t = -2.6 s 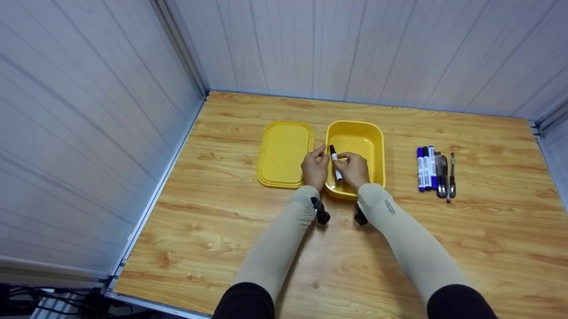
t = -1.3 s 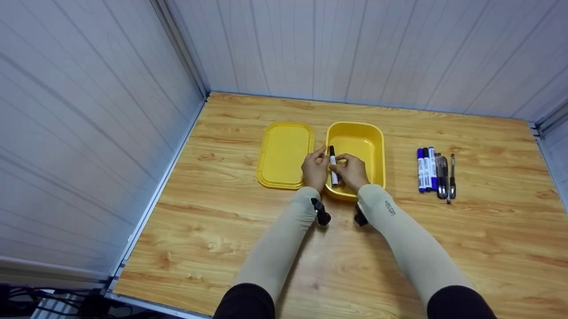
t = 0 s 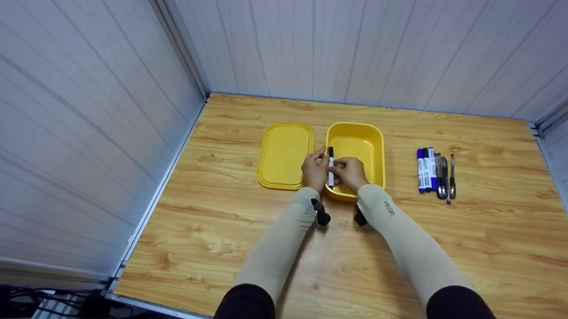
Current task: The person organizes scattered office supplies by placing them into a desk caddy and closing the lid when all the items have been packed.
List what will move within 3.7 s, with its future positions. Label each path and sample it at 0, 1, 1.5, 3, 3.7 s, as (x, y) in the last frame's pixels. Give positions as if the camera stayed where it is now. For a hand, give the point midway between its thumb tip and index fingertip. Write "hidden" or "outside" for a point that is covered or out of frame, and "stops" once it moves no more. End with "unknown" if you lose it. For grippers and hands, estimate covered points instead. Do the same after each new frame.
right hand: (327, 164) (327, 164) (328, 164) (354, 147) (380, 141)

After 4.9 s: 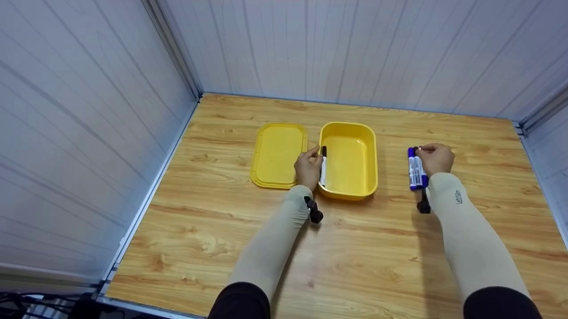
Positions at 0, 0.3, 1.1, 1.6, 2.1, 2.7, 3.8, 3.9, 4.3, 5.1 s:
white marker with blue cap: (412, 169) (412, 169) (412, 169) (411, 166) (409, 166) (410, 167) (412, 159) (411, 158) (410, 154) (410, 153)
right hand: (415, 148) (410, 154) (408, 161) (407, 162) (404, 165) (405, 159) (407, 149) (406, 147) (407, 145) (409, 143)

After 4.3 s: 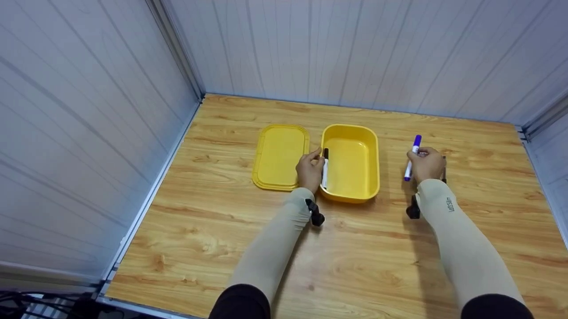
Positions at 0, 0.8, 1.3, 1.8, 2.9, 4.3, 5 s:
white marker with blue cap: (413, 158) (413, 157) (413, 158) (413, 157) (410, 156) (404, 155) (398, 153)
right hand: (410, 149) (411, 146) (413, 146) (412, 145) (409, 144) (402, 144) (396, 142)

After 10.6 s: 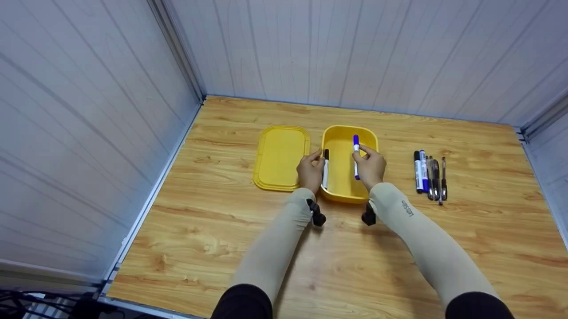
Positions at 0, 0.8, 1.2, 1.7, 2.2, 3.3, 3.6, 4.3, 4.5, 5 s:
white marker with blue cap: (357, 157) (352, 159) (351, 161) (351, 161) (349, 162) (344, 164) (343, 164) (341, 165) stops
right hand: (353, 146) (349, 148) (348, 149) (347, 150) (345, 150) (339, 154) (338, 155) (335, 156) stops

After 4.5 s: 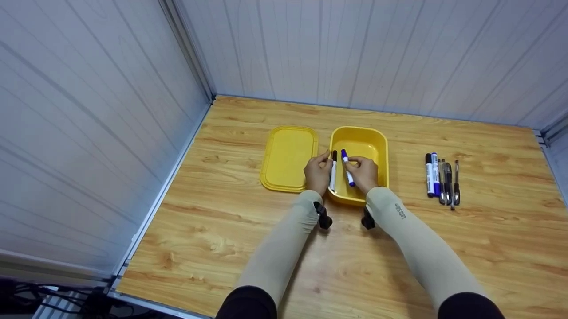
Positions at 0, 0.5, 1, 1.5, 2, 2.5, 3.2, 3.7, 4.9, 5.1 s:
right hand: (342, 159) (340, 160) (340, 162) (339, 166) (337, 168) (337, 168) (337, 169) (336, 168) (352, 154) (359, 146)

